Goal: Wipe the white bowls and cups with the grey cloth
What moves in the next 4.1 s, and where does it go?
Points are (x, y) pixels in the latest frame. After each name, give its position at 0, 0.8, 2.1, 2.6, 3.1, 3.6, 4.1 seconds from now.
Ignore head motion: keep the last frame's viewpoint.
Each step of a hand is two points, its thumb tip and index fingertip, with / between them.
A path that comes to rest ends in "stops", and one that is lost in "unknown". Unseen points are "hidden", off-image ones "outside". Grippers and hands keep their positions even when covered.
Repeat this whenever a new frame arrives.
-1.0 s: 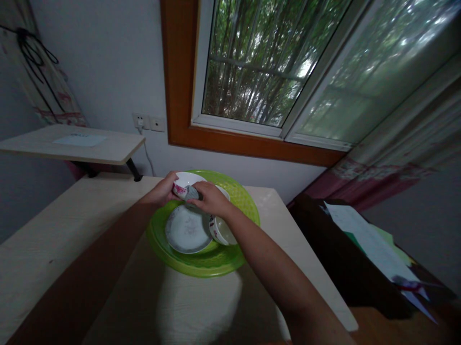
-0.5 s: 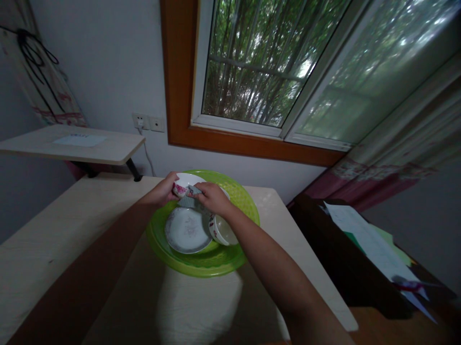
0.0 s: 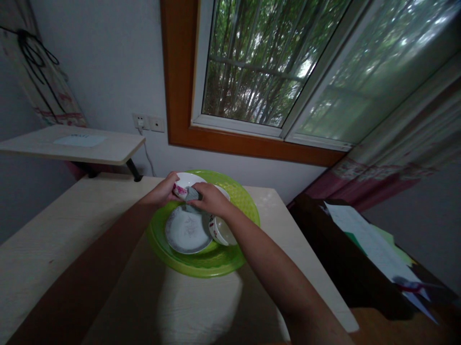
grey cloth: (192, 195) (197, 191) (202, 196) (196, 199) stops
left hand: (183, 179)/(189, 176) (183, 171)/(189, 175) (187, 184)/(182, 185) (191, 192)/(185, 190) stops
right hand: (188, 204)/(191, 195) (198, 185)/(201, 187) (203, 184)/(205, 190) (195, 191)/(202, 196) stops

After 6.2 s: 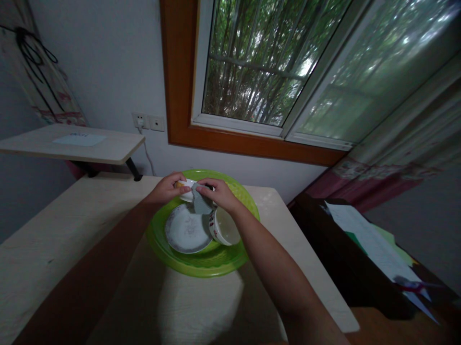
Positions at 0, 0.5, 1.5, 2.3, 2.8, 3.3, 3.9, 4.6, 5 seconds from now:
left hand: (191, 189)/(185, 187) (187, 184)/(180, 184) (182, 178)/(183, 177) (188, 189)/(184, 186) (188, 190)/(183, 188) (191, 195)/(186, 193) (190, 194)/(186, 191) (194, 196)/(188, 193) (184, 188)/(179, 188)
right hand: (197, 188)/(195, 188) (200, 185)/(198, 183) (210, 175)/(209, 179) (202, 183)/(201, 185) (200, 185)/(200, 187) (196, 189)/(197, 195) (199, 188)/(197, 191) (194, 191)/(196, 195) (205, 182)/(203, 184)

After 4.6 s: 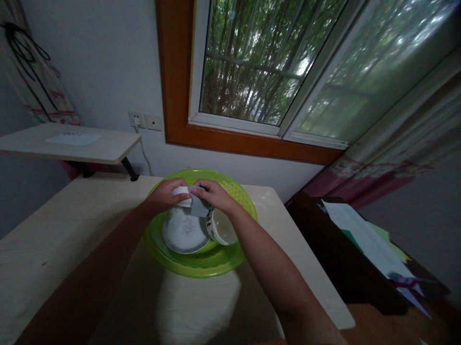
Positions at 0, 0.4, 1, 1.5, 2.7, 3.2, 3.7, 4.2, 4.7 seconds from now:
left hand: (192, 196)/(185, 193) (181, 188)/(176, 187) (190, 194)/(184, 192) (191, 194)/(185, 191) (192, 195)/(186, 192) (191, 195)/(186, 192) (192, 194)/(186, 192) (192, 196)/(187, 192) (189, 191)/(183, 190)
right hand: (191, 190)/(193, 194) (201, 182)/(200, 184) (195, 189)/(196, 193) (197, 189)/(195, 190) (195, 190)/(197, 191) (198, 190)/(198, 189) (197, 190)/(195, 188) (197, 189)/(196, 190) (204, 186)/(200, 186)

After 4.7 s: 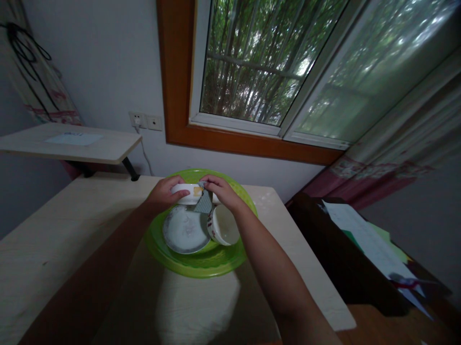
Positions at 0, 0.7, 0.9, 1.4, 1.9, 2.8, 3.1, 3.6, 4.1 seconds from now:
white bowl with pink and yellow pattern: (187, 194) (185, 197) (185, 197) (186, 193) (181, 201) (179, 197) (181, 202) (181, 202) (180, 197)
grey cloth: (204, 201) (201, 205) (201, 205) (204, 202) (199, 209) (198, 207) (197, 210) (197, 209) (197, 206)
left hand: (189, 191)/(183, 190) (193, 195)/(187, 193) (193, 195)/(187, 185) (181, 178)/(179, 177) (183, 181)/(180, 184) (174, 175)/(172, 180) (182, 180)/(179, 185) (183, 179)/(182, 184) (172, 172)/(175, 180)
right hand: (204, 186)/(201, 186) (193, 190)/(194, 193) (194, 189)/(195, 192) (201, 183)/(201, 186) (192, 193)/(193, 195) (193, 190)/(193, 192) (189, 196)/(191, 197) (189, 194)/(190, 196) (191, 193)/(190, 193)

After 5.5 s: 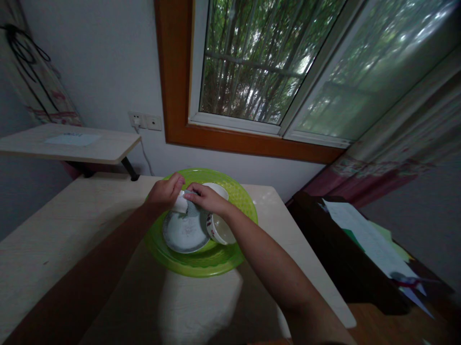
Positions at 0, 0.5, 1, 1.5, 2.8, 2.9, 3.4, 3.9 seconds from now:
left hand: (182, 181)/(183, 184) (182, 181)/(184, 184) (171, 172)/(176, 177) (185, 184)/(184, 186) (180, 179)/(181, 183) (177, 177)/(179, 181) (181, 180)/(181, 184) (180, 180)/(182, 183)

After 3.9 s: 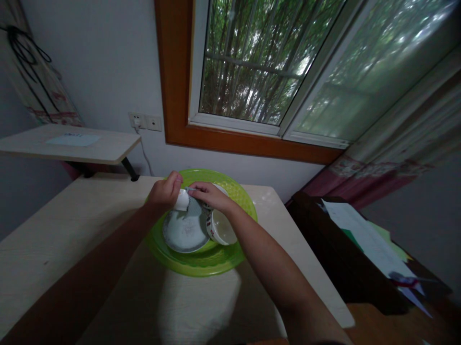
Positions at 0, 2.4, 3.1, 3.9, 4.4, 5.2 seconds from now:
grey cloth: (194, 206) (197, 203) (198, 203) (199, 204) (201, 200) (192, 191)
left hand: (180, 180)/(181, 183) (178, 172)/(175, 184) (177, 173)/(174, 185) (184, 182)/(178, 194) (185, 183)/(177, 195) (181, 176)/(178, 189)
right hand: (188, 193)/(188, 196) (194, 183)/(190, 182) (196, 181)/(198, 189) (190, 190)/(195, 195) (196, 178)/(200, 188) (187, 202)/(186, 180)

